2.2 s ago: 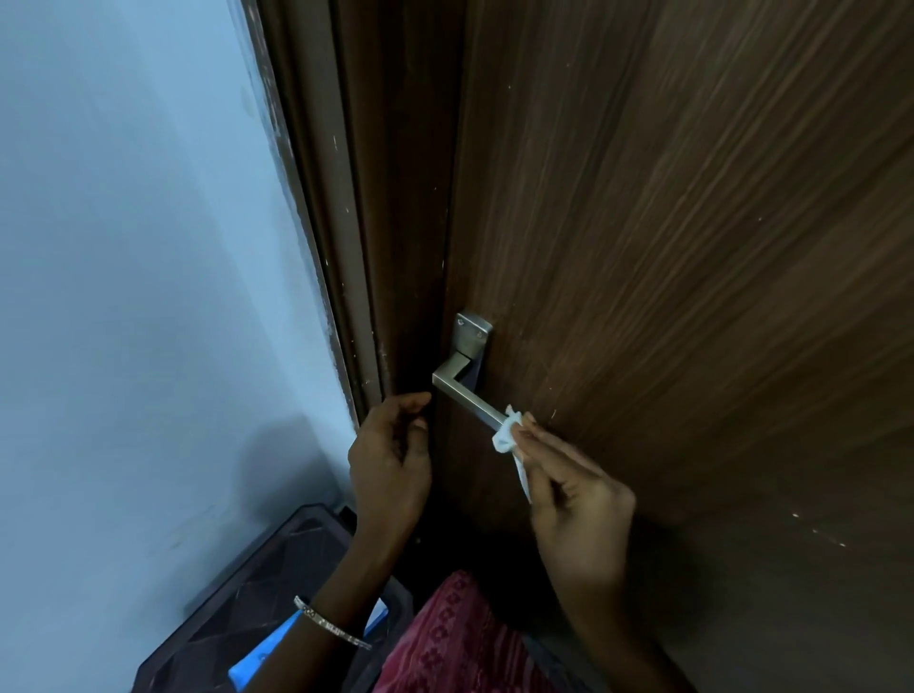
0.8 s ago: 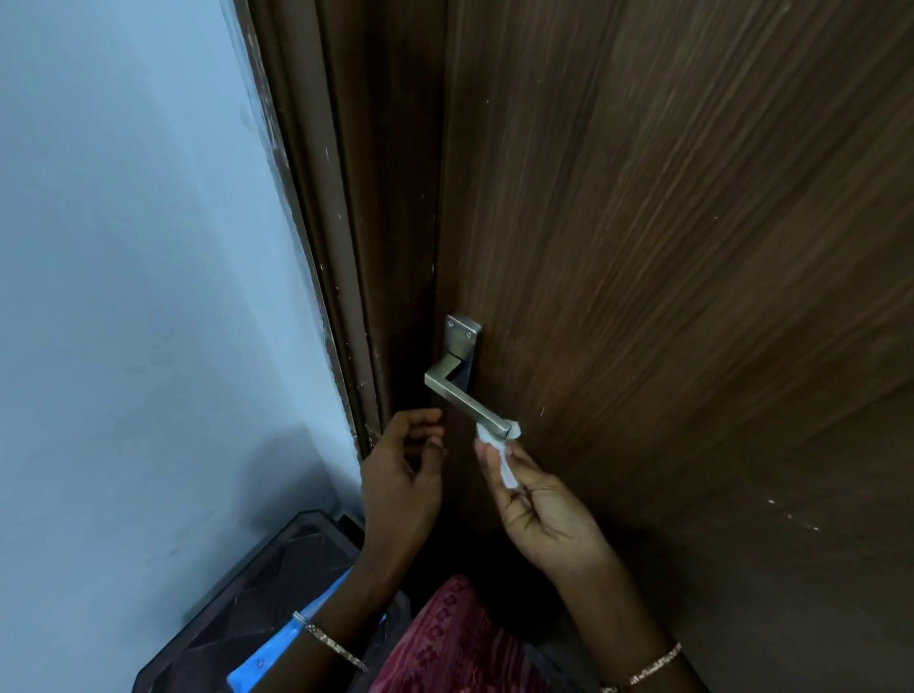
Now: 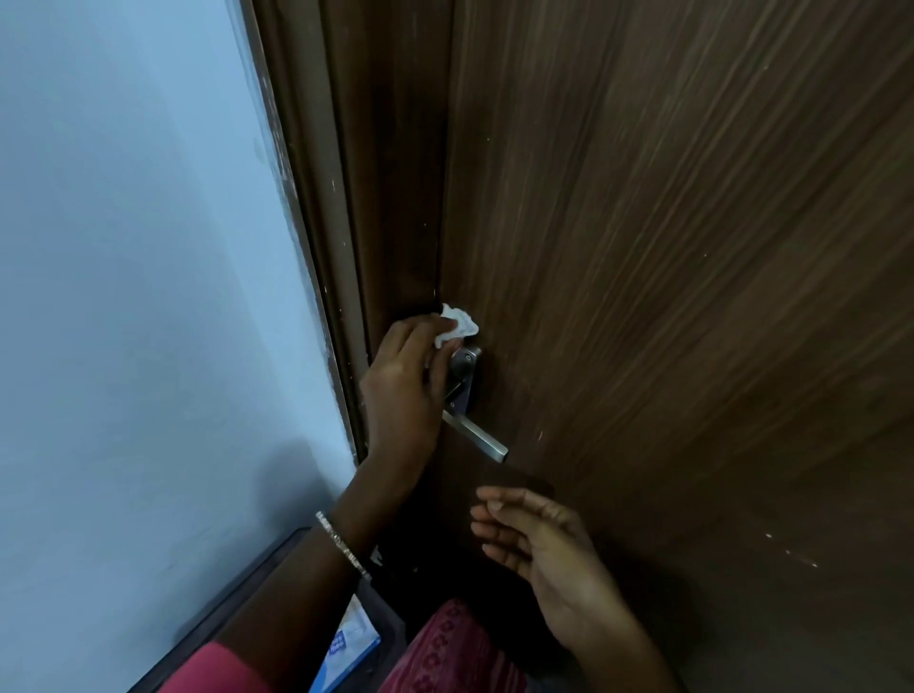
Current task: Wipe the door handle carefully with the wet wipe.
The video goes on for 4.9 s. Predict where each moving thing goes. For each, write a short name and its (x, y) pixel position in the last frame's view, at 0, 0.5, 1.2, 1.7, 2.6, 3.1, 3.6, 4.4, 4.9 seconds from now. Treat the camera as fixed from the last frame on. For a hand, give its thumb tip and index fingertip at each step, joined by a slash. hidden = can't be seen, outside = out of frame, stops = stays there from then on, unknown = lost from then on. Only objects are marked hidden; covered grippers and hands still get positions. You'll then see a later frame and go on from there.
white wet wipe: (456, 324) (441, 366) (460, 349) (458, 340) (439, 362) (432, 376) (468, 422) (447, 410) (446, 408)
left hand: (445, 343)/(446, 324) (427, 368)/(434, 360) (455, 354)/(452, 345) (446, 352)/(447, 334) (428, 376)/(432, 363) (436, 390)/(434, 398) (467, 435)/(472, 424) (440, 419)/(446, 407) (442, 416)/(452, 400)
right hand: (490, 506)/(475, 494) (491, 464)/(484, 444) (494, 465)/(481, 449) (498, 470)/(488, 447) (499, 472)/(493, 445) (495, 470)/(486, 443) stops

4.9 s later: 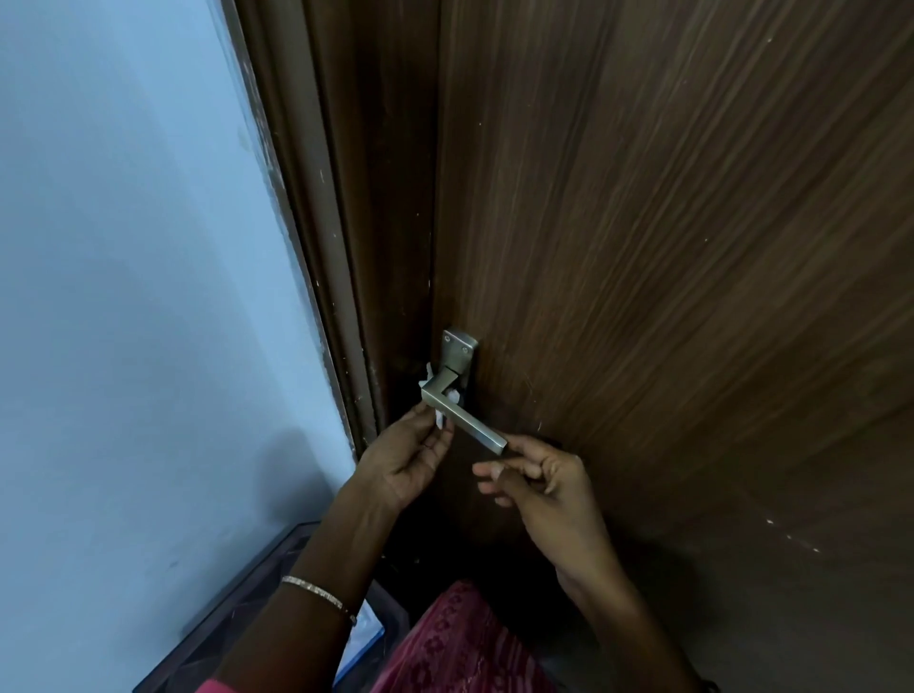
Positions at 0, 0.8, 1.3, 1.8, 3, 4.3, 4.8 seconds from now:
white wet wipe: (443, 402) (420, 391) (421, 381) (420, 377) (507, 444) (489, 369) (458, 371)
left hand: (439, 410)/(448, 394) (412, 399)/(416, 392) (411, 391)/(415, 370) (413, 394)/(417, 371) (422, 435)/(420, 403) (407, 420)/(404, 389) (413, 399)/(415, 369)
right hand: (493, 463)/(482, 438) (493, 469)/(484, 436) (495, 470)/(485, 441) (493, 469)/(485, 439) (508, 462)/(515, 441) (496, 383)/(505, 369) (467, 384)/(472, 369)

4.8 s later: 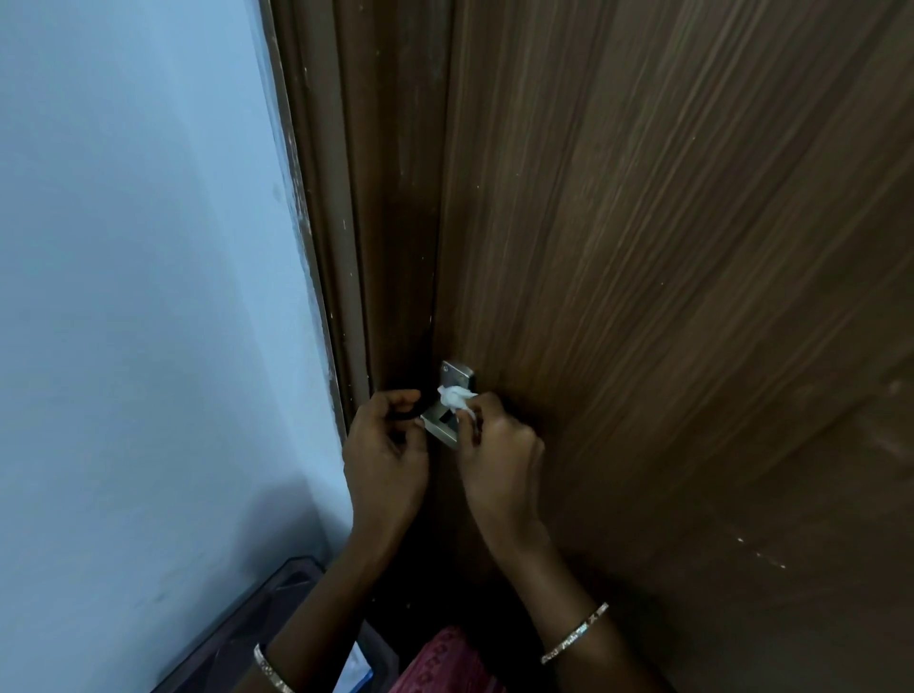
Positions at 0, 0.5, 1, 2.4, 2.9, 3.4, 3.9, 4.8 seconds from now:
white wet wipe: (456, 397) (461, 369) (460, 369) (471, 371) (452, 354) (451, 342) (447, 341) (460, 429)
left hand: (413, 423)/(416, 395) (413, 418)/(416, 392) (404, 422)/(405, 398) (444, 409)/(418, 403) (447, 389)/(449, 345) (440, 355)/(440, 339) (436, 349)/(435, 335) (444, 436)/(455, 428)
right hand: (464, 409)/(469, 396) (467, 395)/(476, 391) (468, 389)/(477, 372) (477, 392)/(488, 384) (463, 372)/(460, 348) (490, 461)/(488, 437) stops

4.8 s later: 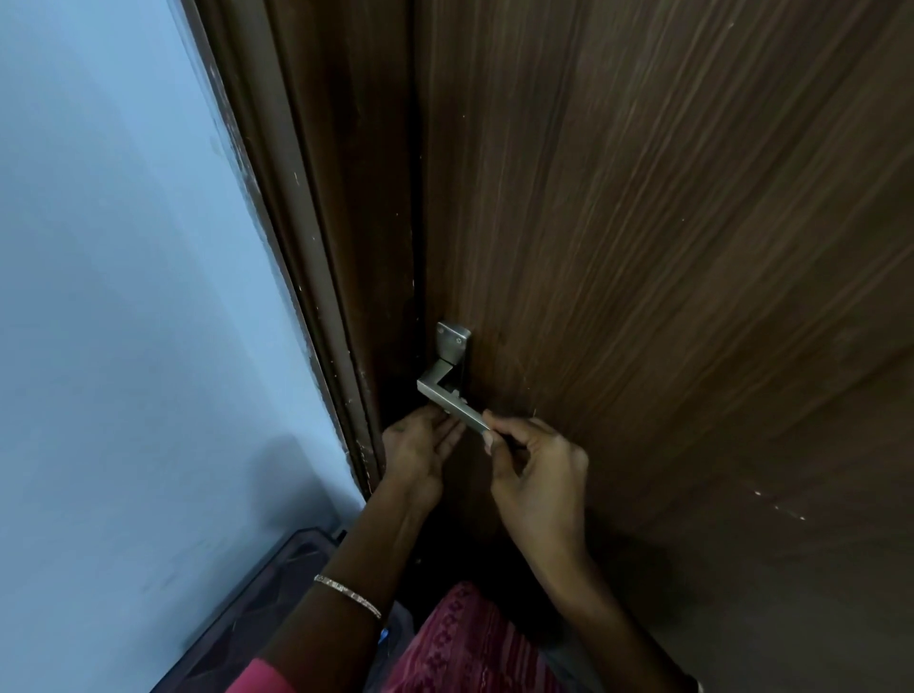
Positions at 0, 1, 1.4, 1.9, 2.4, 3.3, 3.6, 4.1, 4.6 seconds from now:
white wet wipe: (457, 399) (462, 391) (402, 382) (436, 376) (497, 416) (454, 414) (484, 437) (489, 450) (432, 522)
left hand: (440, 407)/(451, 397) (453, 409)/(464, 396) (394, 388)/(393, 377) (432, 406)/(435, 391) (503, 442)/(503, 424) (382, 433)/(403, 403) (395, 443)/(418, 415) (363, 499)/(383, 475) (310, 609)/(328, 563)
right hand: (492, 436)/(490, 409) (495, 438)/(489, 408) (495, 398)/(489, 417) (503, 414)/(497, 415) (506, 423)/(504, 408) (483, 409)/(449, 406) (502, 430)/(487, 425) (489, 437)/(500, 433) (451, 502)/(457, 502)

